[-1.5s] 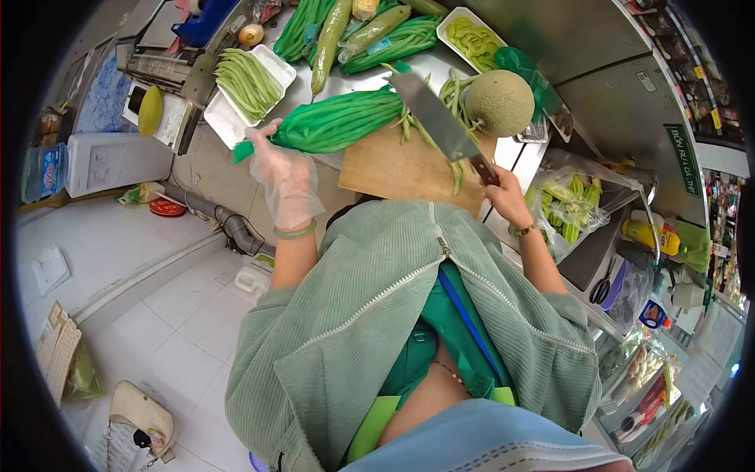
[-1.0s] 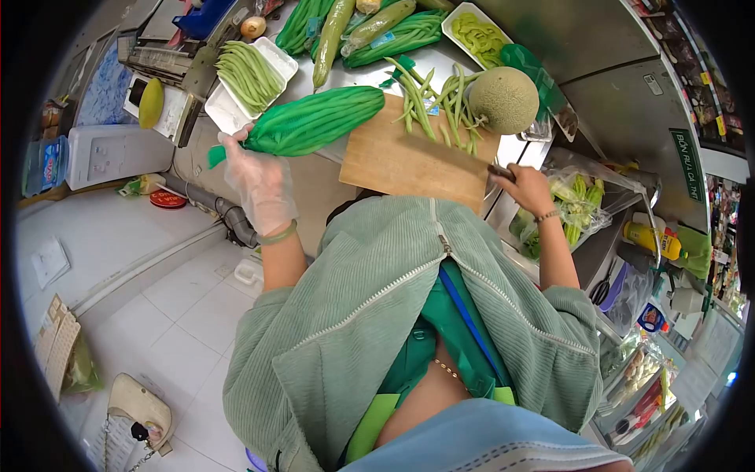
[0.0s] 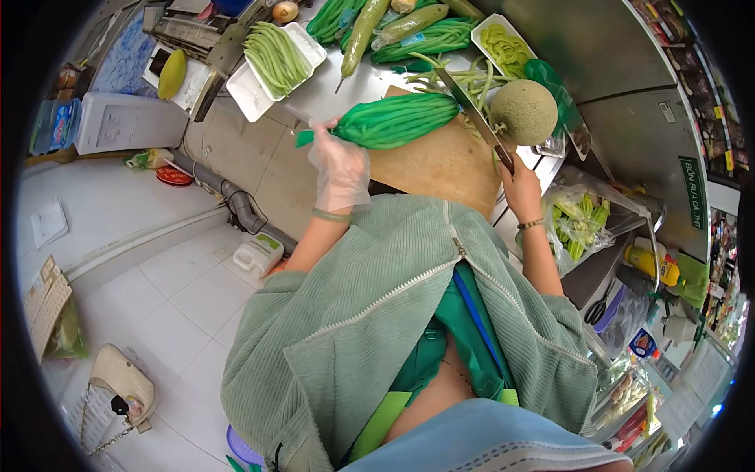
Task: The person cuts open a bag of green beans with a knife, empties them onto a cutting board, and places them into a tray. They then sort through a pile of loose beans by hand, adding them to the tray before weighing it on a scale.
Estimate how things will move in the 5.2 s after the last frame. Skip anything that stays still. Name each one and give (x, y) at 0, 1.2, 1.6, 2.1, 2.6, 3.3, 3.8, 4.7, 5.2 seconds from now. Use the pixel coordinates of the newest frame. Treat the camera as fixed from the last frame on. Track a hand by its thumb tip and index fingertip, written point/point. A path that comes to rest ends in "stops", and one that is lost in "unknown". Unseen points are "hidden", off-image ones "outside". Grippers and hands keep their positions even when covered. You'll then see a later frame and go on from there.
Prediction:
kitchen knife with wooden handle: (477, 118) (417, 162) (410, 181) (408, 169) (397, 154) (398, 156) (468, 96) (478, 45) (482, 45)
green mesh bag of green beans: (393, 122) (441, 120) (416, 109) (422, 107) (428, 111) (423, 110) (414, 119) (414, 115) (444, 94)
pile of loose green beans: (472, 85) (448, 74) stops
left hand: (315, 119)/(333, 122) (393, 161)/(386, 164) (393, 174)/(382, 179) (393, 170)/(387, 170) (392, 167)/(380, 163) (386, 167)/(377, 163) (370, 161)/(361, 158) (385, 126)/(383, 116) (435, 67)/(442, 65)
right hand: (502, 165)/(507, 158) (448, 216)/(452, 197) (443, 220)/(434, 196) (433, 197)/(421, 176) (436, 195)/(425, 177) (436, 197)/(431, 184) (473, 154)/(480, 125) (445, 86)/(443, 77) (455, 90)/(460, 80)

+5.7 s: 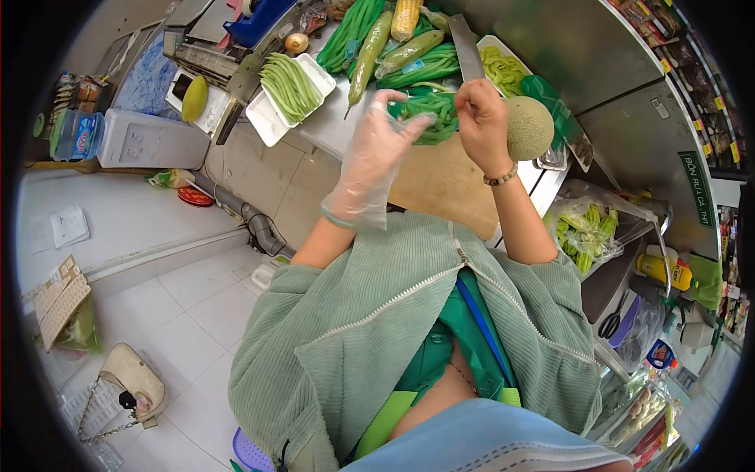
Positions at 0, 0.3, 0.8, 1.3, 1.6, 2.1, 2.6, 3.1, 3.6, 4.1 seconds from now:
green mesh bag of green beans: (432, 118) (427, 125) (435, 127) (409, 139) (411, 139) (420, 150) (431, 150) (436, 140) (459, 126) (457, 132)
left hand: (426, 120)/(409, 113) (416, 116)/(405, 109) (384, 97)/(388, 104) (398, 119)/(401, 128) (396, 123)/(404, 132) (431, 132)/(424, 130) (429, 130)/(421, 126) (425, 115)/(428, 118) (423, 112)/(424, 107) (440, 128)/(442, 124)
right hand: (462, 105)/(458, 101) (451, 113)/(446, 109) (478, 131)/(471, 82) (443, 143)/(440, 131) (428, 166)/(434, 162) (440, 173)/(445, 175) (458, 153)/(451, 162) (470, 129)/(469, 131) (506, 114)/(515, 109) (495, 118)/(498, 115)

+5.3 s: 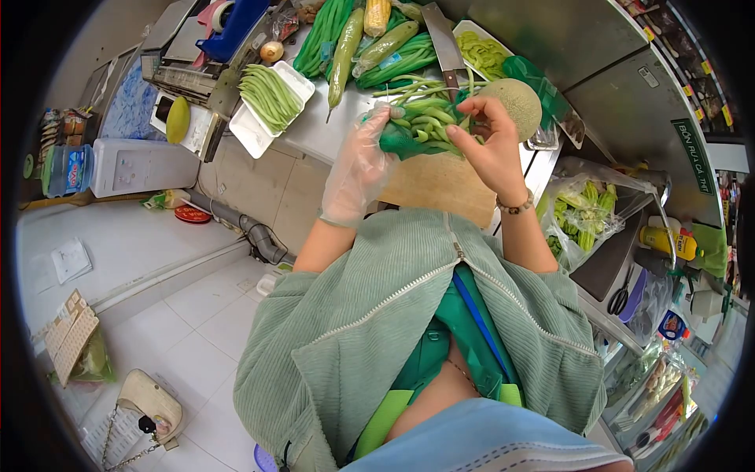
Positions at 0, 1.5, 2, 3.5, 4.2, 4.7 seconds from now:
green mesh bag of green beans: (425, 127) (427, 160) (424, 148) (408, 138) (396, 121) (395, 112)
left hand: (384, 110)/(400, 115) (409, 104)/(422, 109) (384, 90)/(402, 94) (376, 141)/(380, 125) (416, 133)/(388, 106) (415, 133)/(384, 101)
right hand: (455, 126)/(461, 111) (439, 133)/(425, 134) (459, 148)/(437, 132) (448, 120)/(434, 114) (423, 144)/(428, 143) (420, 127)/(432, 125)

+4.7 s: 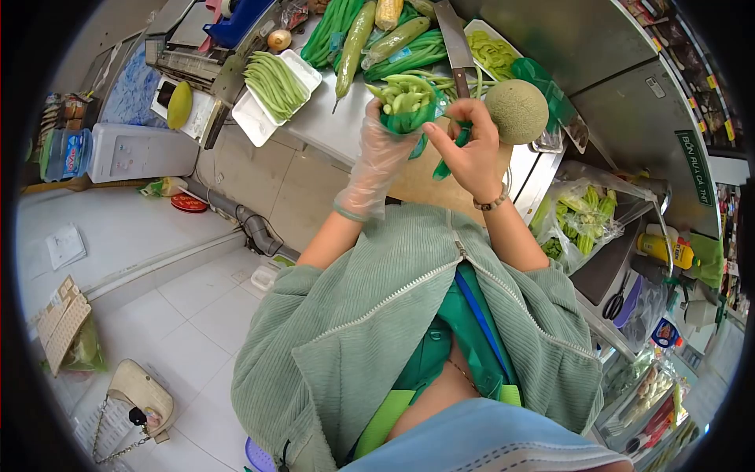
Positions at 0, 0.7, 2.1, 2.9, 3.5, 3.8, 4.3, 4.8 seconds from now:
green mesh bag of green beans: (407, 105) (385, 114) (420, 118) (391, 125) (406, 89) (419, 84) (419, 90) (424, 90)
left hand: (425, 128)/(395, 93) (404, 131)/(371, 91) (377, 152)/(378, 139) (402, 140)/(396, 117) (412, 83)/(406, 67) (415, 84)/(404, 70) (406, 125)/(392, 103) (486, 177)/(494, 167)
right hand: (433, 121)/(445, 120) (425, 152)/(429, 149) (436, 143)/(434, 118) (420, 143)/(414, 139) (429, 136)/(425, 125) (434, 145)/(435, 133) (436, 151)/(435, 140) (535, 218)/(536, 207)

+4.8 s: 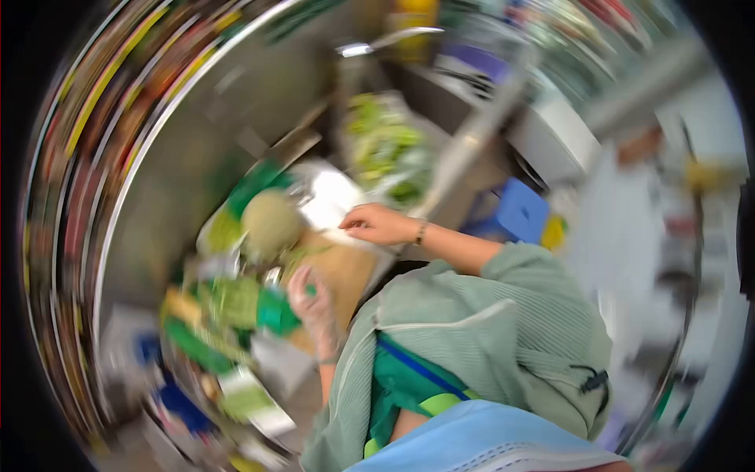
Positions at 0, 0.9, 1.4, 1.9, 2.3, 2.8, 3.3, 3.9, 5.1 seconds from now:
green mesh bag of green beans: (251, 304) (251, 304) (251, 304) (251, 304) (251, 304) (251, 304) (251, 304) (243, 308) (284, 330)
empty white foam tray: hidden hidden hidden hidden (675, 393) (341, 207) (210, 241) (229, 229) (222, 255)
left hand: (315, 276)/(307, 269) (391, 231)/(384, 220) (377, 240)/(371, 231) (394, 238)/(389, 228) (392, 235)/(390, 225) (309, 288)/(304, 283) (288, 375)/(289, 372) (267, 307)/(248, 324) (280, 337)/(273, 340)
right hand: (350, 233)/(344, 227) (605, 397)/(604, 396) (575, 370)/(574, 370) (589, 378)/(590, 376) (671, 409)/(676, 412) (358, 177)/(352, 149) (197, 219)/(187, 208) (223, 196)/(220, 187) (267, 307)/(264, 303)

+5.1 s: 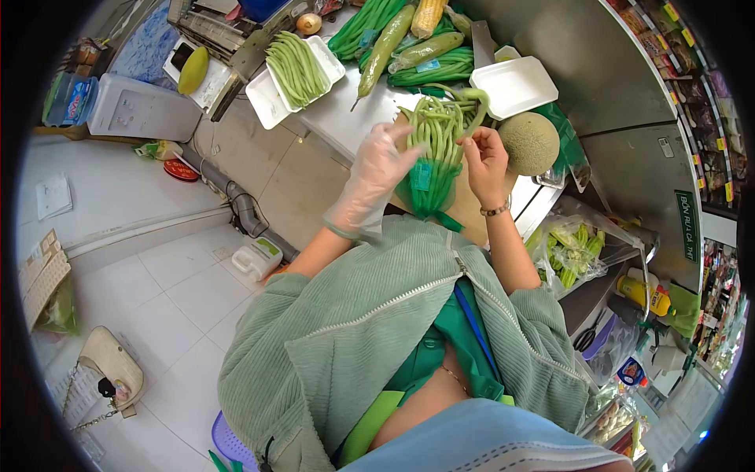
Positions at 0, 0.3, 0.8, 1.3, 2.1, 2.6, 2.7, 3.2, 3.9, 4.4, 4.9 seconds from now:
white foam tray filled with green beans: (303, 70) (303, 70) (303, 70) (303, 70) (303, 70) (302, 69) (299, 68) (392, 116) (434, 138) (438, 143) (393, 134)
single long green bean: (481, 110) (412, 111) (400, 119) (384, 119) (444, 111) (453, 113) (457, 113) (448, 84) (460, 126) hidden hidden
left hand: (423, 150)/(414, 135) (419, 108)/(426, 110) (380, 100)/(389, 99) (355, 93)/(362, 94) (272, 86)/(278, 90) (285, 85)/(284, 90) (275, 82)/(282, 86) (359, 120)/(364, 120) (411, 147)/(424, 150) (421, 149)/(430, 149) (370, 141)/(375, 138)
right hand: (462, 140)/(467, 136) (436, 157)/(441, 153) (427, 167)/(427, 174) (426, 175)/(429, 186) (447, 155)/(441, 162) (456, 153)/(448, 160) (458, 153)/(450, 159) (442, 138)/(438, 147) (447, 157)/(455, 141) (453, 157)/(461, 154) (482, 146)/(481, 146)

